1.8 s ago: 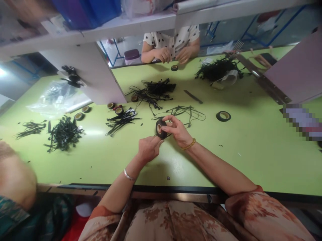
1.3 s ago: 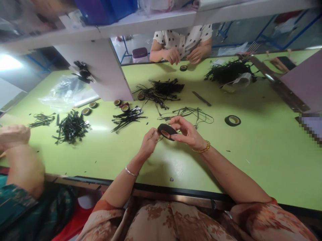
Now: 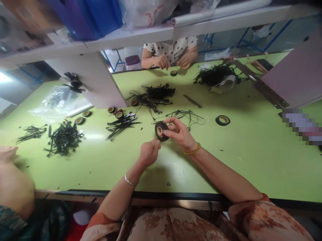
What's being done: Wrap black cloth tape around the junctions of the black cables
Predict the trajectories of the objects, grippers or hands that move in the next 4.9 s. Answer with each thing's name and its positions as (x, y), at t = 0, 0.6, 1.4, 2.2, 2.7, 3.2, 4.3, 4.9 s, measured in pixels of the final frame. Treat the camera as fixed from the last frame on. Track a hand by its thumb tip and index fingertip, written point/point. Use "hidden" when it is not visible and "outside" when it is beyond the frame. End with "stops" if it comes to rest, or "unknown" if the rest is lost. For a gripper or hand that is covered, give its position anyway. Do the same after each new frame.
black cloth tape roll: (162, 131) (158, 138) (162, 147) (162, 140) (162, 141) (163, 133) (160, 139) (162, 134)
black cable with taped junction: (152, 140) (151, 140) (158, 139) (158, 140) (162, 142) (165, 144) hidden (163, 143)
left hand: (160, 141)/(159, 149) (151, 133)/(151, 139) (155, 141)/(155, 143) (156, 141)/(155, 146) (160, 143)/(158, 147) (161, 146)/(159, 150) (155, 138)/(154, 143) (160, 143)/(158, 148)
right hand: (163, 132)/(165, 123) (157, 139)/(159, 131) (161, 137)/(163, 139) (159, 133)/(166, 142) (156, 136)/(159, 133) (164, 129)/(168, 124) (159, 136)/(157, 131) (159, 131)/(163, 126)

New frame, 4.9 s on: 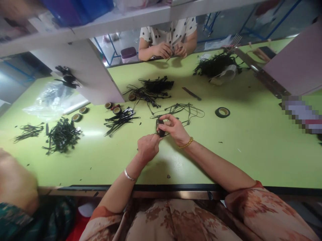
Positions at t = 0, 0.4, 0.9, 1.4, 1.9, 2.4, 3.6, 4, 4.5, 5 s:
black cloth tape roll: (160, 128) (159, 126) (158, 133) (159, 135) (158, 134) (156, 135) (160, 126) (155, 133) (159, 137) (160, 138)
black cable with taped junction: (162, 137) (157, 135) (150, 131) (155, 131) (155, 132) hidden hidden (150, 128) (153, 131) (153, 133)
left hand: (160, 138)/(157, 142) (157, 137)/(156, 140) (150, 131)/(150, 137) (154, 134)/(152, 140) (153, 134)/(154, 134) (154, 136)/(154, 139) (159, 139)/(160, 142) (150, 130)/(148, 135) (153, 133)/(151, 138) (154, 135)/(153, 135)
right hand: (158, 125)/(161, 120) (161, 125)/(165, 119) (158, 129)/(163, 129) (155, 130)/(160, 131) (157, 128)/(163, 135) (156, 123)/(159, 130) (161, 123)/(167, 119) (156, 131)/(161, 127) (155, 132)/(154, 130) (157, 131)/(158, 134)

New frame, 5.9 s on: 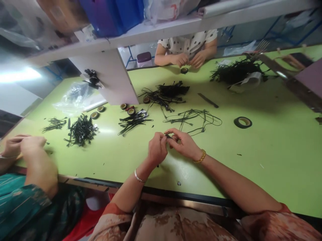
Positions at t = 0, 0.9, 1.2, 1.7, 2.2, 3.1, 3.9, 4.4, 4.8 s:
black cloth tape roll: (170, 139) (175, 139) (175, 139) (175, 139) (174, 139) hidden (179, 148) stops
black cable with taped junction: (166, 136) (169, 136) (169, 137) (169, 137) (167, 136) (159, 129) (169, 134) stops
left hand: (164, 137)/(164, 139) (166, 136)/(165, 140) (169, 138)/(165, 140) (167, 137)/(165, 141) (165, 137)/(164, 142) (159, 127)/(158, 135) (169, 134)/(170, 138) (168, 134)/(166, 143) (168, 136)/(165, 143)
right hand: (166, 139)/(165, 136) (169, 140)/(166, 139) (169, 140)/(167, 139) (168, 140)/(166, 141) (167, 140)/(167, 141) (169, 146)/(168, 140) (170, 133)/(176, 138) (170, 134)/(167, 135) (171, 133)/(168, 132)

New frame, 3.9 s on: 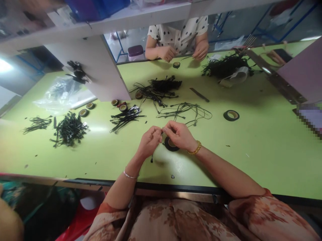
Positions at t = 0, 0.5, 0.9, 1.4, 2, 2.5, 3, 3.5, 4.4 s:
black cable with taped junction: (162, 130) (160, 130) (161, 130) (160, 134) (159, 131) (158, 133) (154, 129) (128, 121) hidden
thin black cable with plug: (152, 157) (152, 157) (152, 157) (152, 157) (152, 157) (152, 157) (152, 157) (152, 157) (154, 138)
left hand: (161, 130)/(163, 134) (160, 130)/(159, 139) (160, 132)/(158, 139) (160, 135)/(156, 144) (153, 134)/(152, 137) (153, 134)/(151, 141) (144, 131)/(141, 139) (135, 126)/(133, 129) (154, 134)/(154, 137)
right hand: (163, 128)/(168, 133) (162, 130)/(160, 130) (164, 129)/(161, 128) (164, 134)/(165, 137) (165, 130)/(166, 133) (161, 133)/(166, 137) (164, 125)/(168, 132) (168, 123)/(169, 127) (156, 137)/(155, 133)

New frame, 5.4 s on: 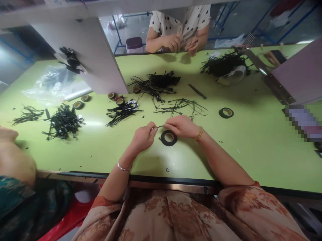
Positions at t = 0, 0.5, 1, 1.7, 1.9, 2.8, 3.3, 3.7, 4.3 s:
black cloth tape roll: (169, 138) (169, 138) (169, 138) (169, 138) (169, 138) (154, 126) (155, 126) (155, 126) (154, 128)
thin black cable with plug: (160, 127) (165, 123) (162, 121) (161, 122) (150, 113) (158, 117) (159, 118) (160, 118) (160, 121)
left hand: (157, 129)/(157, 132) (156, 129)/(155, 133) (154, 127)/(152, 130) (153, 126)/(152, 130) (147, 121)/(145, 124) (149, 124)/(148, 123) (151, 126)/(149, 125) (155, 128)/(150, 126) (152, 125)/(148, 124)
right hand: (164, 127)/(167, 131) (173, 119)/(177, 124) (170, 115)/(167, 115) (170, 115)/(170, 119) (168, 124)/(172, 125) (157, 132)/(157, 128) (156, 131)/(157, 127) (156, 131)/(157, 128) (153, 132)/(156, 124)

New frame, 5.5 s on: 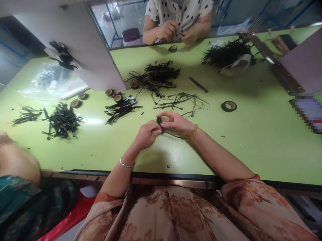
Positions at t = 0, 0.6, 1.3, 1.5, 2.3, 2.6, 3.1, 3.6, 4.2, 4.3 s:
black cloth tape roll: (160, 124) (160, 117) (160, 117) (160, 120) (158, 124) (158, 122) (161, 117) (161, 119) (160, 122) (161, 122)
thin black cable with plug: (168, 133) (166, 129) (155, 127) (155, 128) (155, 119) (154, 116) (158, 113) (155, 113) (168, 119) (169, 119)
left hand: (161, 131)/(160, 133) (159, 127)/(155, 128) (157, 128)/(155, 130) (155, 128)/(154, 130) (152, 119)/(148, 124) (150, 117)/(147, 125) (157, 122)/(154, 126) (152, 122)/(154, 127) (160, 127)/(158, 131) (161, 127)/(158, 132)
right hand: (161, 124)/(158, 117) (159, 124)/(161, 113) (158, 125)/(162, 112) (157, 123)/(165, 111) (157, 127)/(163, 123) (154, 127)/(159, 124) (160, 124)/(162, 121) (159, 124)/(161, 122) (170, 106)/(158, 114) (174, 101)/(158, 114)

